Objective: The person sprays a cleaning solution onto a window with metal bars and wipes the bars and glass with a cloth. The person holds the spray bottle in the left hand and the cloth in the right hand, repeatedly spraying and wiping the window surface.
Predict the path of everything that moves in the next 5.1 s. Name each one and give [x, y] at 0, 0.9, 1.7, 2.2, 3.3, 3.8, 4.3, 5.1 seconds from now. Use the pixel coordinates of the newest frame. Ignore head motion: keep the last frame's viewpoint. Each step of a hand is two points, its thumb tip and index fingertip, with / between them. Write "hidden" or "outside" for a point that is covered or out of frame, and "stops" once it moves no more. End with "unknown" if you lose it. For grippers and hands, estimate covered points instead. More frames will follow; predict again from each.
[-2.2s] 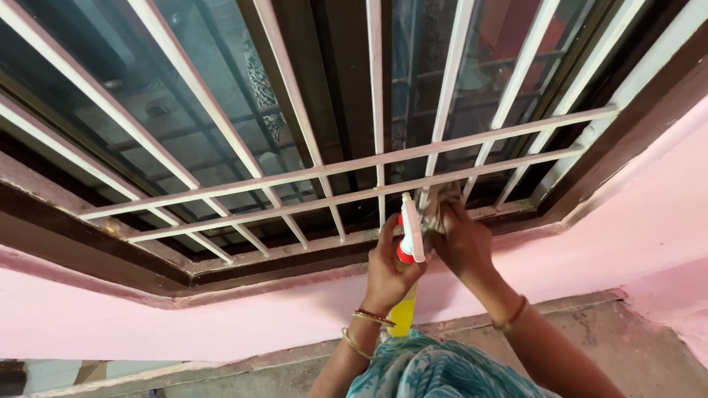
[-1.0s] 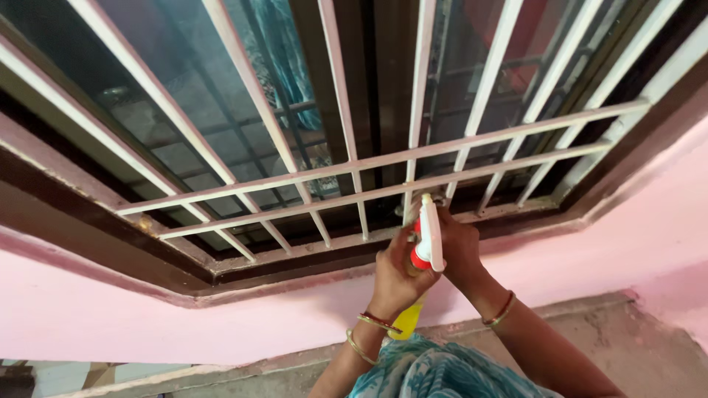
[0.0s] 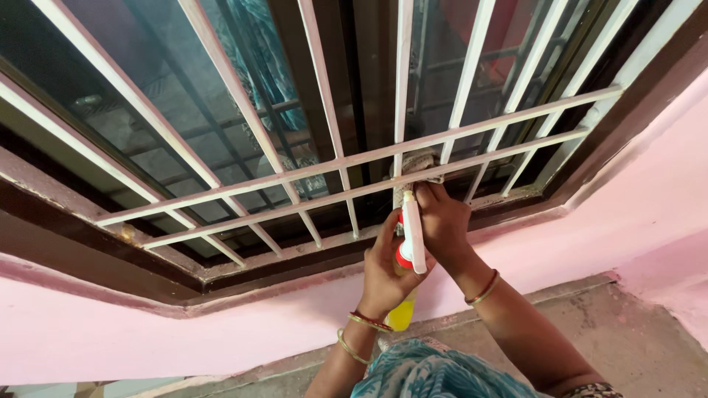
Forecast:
spray bottle with yellow liquid: [406, 261] [382, 270] [356, 280] [361, 279] [359, 276] [359, 279] [343, 278] [308, 291]
crumpled beige cloth: [417, 174] [417, 207] [375, 192] [373, 190] [368, 190] [366, 194] [370, 195] [334, 210]
left hand: [431, 263]/[402, 211] [405, 269]/[375, 226] [380, 279]/[347, 236] [381, 280]/[349, 239] [380, 271]/[343, 236] [381, 273]/[342, 239] [364, 277]/[332, 239] [330, 292]/[303, 244]
right hand: [407, 203]/[415, 192] [414, 236]/[419, 221] [370, 222]/[375, 204] [372, 219]/[378, 203] [369, 219]/[371, 201] [371, 225]/[371, 204] [363, 218]/[372, 198] [330, 233]/[333, 223]

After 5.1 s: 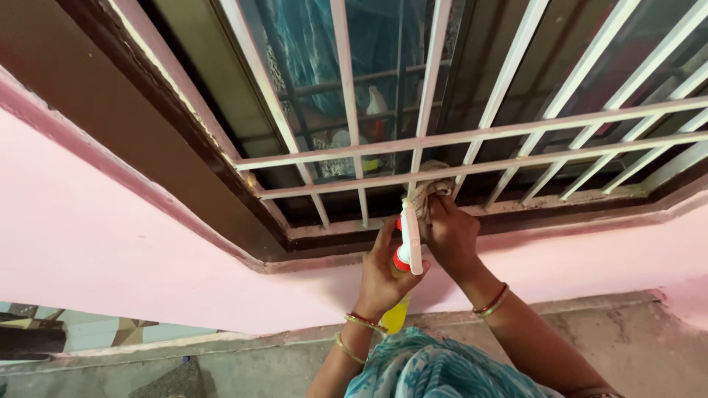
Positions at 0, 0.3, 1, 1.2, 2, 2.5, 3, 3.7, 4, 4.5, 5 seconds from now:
spray bottle with yellow liquid: [403, 263] [396, 264] [388, 263] [387, 264] [395, 257] [374, 267] [357, 273] [355, 273] [357, 268] stops
crumpled beige cloth: [430, 187] [440, 179] [435, 179] [431, 204] [437, 185] [417, 237] [383, 208] [386, 193] [388, 203] [389, 185] [388, 184]
left hand: [427, 266]/[398, 217] [418, 267]/[391, 218] [410, 269]/[389, 219] [409, 269]/[388, 218] [417, 263]/[395, 213] [399, 269]/[373, 222] [379, 276]/[354, 229] [378, 276]/[357, 228] [379, 272]/[357, 226] stops
right hand: [422, 210]/[428, 200] [425, 210]/[433, 192] [427, 207]/[432, 186] [422, 233]/[429, 212] [425, 209]/[437, 189] [402, 250]/[411, 239] [383, 230]/[385, 215] [387, 216]/[389, 196] [387, 227]/[387, 213] [378, 218]/[386, 202] [379, 216]/[388, 195]

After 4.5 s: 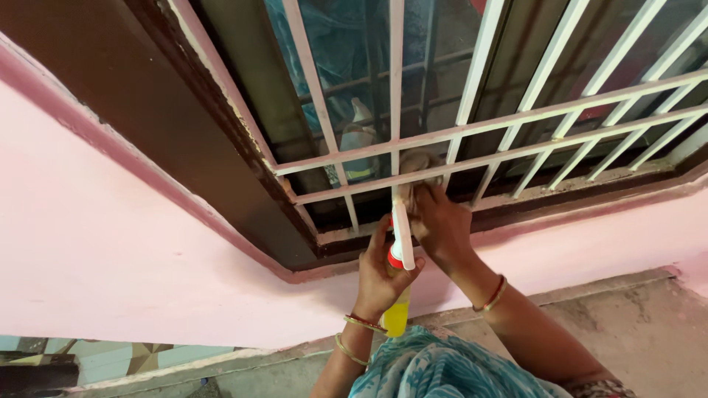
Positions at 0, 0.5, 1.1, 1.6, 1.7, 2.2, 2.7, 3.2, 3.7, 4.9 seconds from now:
spray bottle with yellow liquid: [397, 260] [393, 263] [398, 258] [401, 263] [398, 266] [365, 288] [355, 282] [355, 278] [351, 281] [357, 277]
crumpled beige cloth: [416, 179] [415, 178] [415, 178] [411, 177] [410, 180] [384, 231] [370, 212] [371, 210] stops
left hand: [422, 261]/[393, 215] [417, 263]/[388, 217] [420, 258]/[392, 215] [423, 262]/[391, 223] [422, 262]/[389, 223] [388, 282]/[353, 244] [378, 281]/[344, 240] [378, 280]/[347, 240] [374, 282]/[344, 241] [379, 277]/[348, 236]
right hand: [407, 213]/[415, 196] [409, 211]/[417, 189] [410, 213]/[416, 192] [412, 211]/[416, 192] [411, 214]/[413, 194] [390, 254]/[393, 238] [376, 230]/[375, 216] [379, 234]/[375, 224] [378, 237]/[373, 221] [374, 232]/[374, 220]

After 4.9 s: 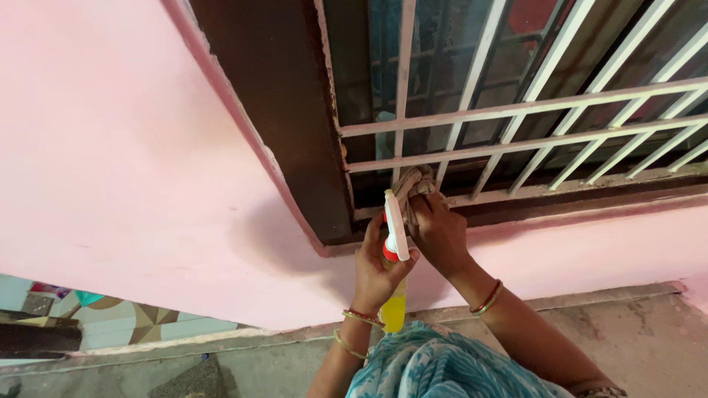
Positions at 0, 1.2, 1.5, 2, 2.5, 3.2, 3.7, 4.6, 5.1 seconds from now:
spray bottle with yellow liquid: [393, 254] [378, 261] [360, 266] [358, 262] [360, 264] [357, 270] [368, 270] [399, 255] [413, 246]
crumpled beige cloth: [414, 188] [413, 191] [377, 189] [369, 184] [369, 192] [377, 151] [385, 170] [470, 181] [478, 149]
left hand: [415, 256]/[386, 213] [402, 261]/[371, 217] [383, 263]/[345, 222] [383, 260]/[347, 219] [384, 259]/[349, 218] [382, 267]/[347, 219] [393, 266]/[358, 218] [424, 257]/[393, 205] [441, 247]/[407, 194]
right hand: [410, 212]/[412, 200] [414, 208]/[419, 200] [376, 215]/[383, 204] [374, 213]/[376, 190] [374, 213]/[374, 196] [369, 183]/[375, 171] [381, 190]/[387, 181] [465, 183]/[469, 182] [471, 152]/[478, 139]

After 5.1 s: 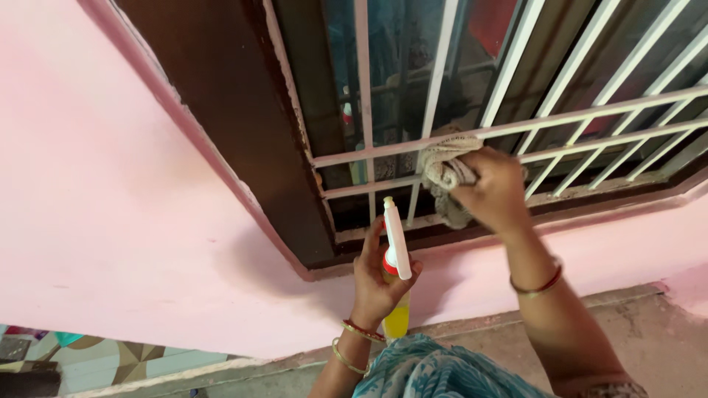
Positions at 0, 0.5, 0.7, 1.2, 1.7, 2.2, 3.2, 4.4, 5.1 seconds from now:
spray bottle with yellow liquid: [393, 266] [397, 261] [398, 260] [411, 255] [406, 258] [410, 258] [442, 254] [447, 253] [450, 257]
crumpled beige cloth: [447, 171] [435, 202] [433, 188] [437, 188] [430, 204] [439, 219] [471, 194] [468, 200] [473, 188]
left hand: [419, 266]/[384, 216] [421, 263]/[388, 215] [424, 261]/[390, 214] [434, 254]/[402, 208] [432, 255]/[398, 211] [436, 258]/[401, 213] [467, 256]/[436, 209] [473, 256]/[441, 210] [475, 259]/[443, 211]
right hand: [440, 174]/[446, 162] [432, 232]/[436, 214] [434, 213]/[438, 194] [432, 217]/[435, 197] [435, 220]/[433, 209] [443, 251]/[445, 233] [473, 215]/[473, 193] [471, 225]/[470, 204] [468, 208]/[474, 196]

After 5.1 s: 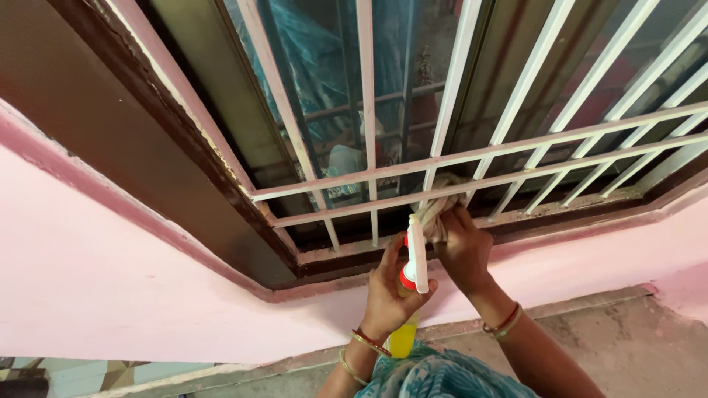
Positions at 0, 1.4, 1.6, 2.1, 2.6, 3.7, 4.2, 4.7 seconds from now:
spray bottle with yellow liquid: [410, 281] [437, 275] [438, 274] [452, 275] [450, 267] [449, 273] [462, 271] [464, 272]
crumpled beige cloth: [438, 206] [491, 187] [473, 211] [474, 199] [491, 186] [496, 219] [517, 203] [522, 192]
left hand: [435, 284]/[404, 232] [464, 282]/[434, 231] [464, 277]/[429, 229] [479, 278]/[442, 231] [478, 269]/[445, 220] [476, 277]/[444, 227] [488, 278]/[459, 224] [491, 281]/[464, 226]
right hand: [433, 226]/[438, 215] [474, 197]/[492, 183] [471, 223]/[477, 217] [474, 212]/[479, 209] [485, 208]/[495, 186] [497, 234]/[497, 210] [512, 226]/[520, 213] [517, 210]/[522, 206]

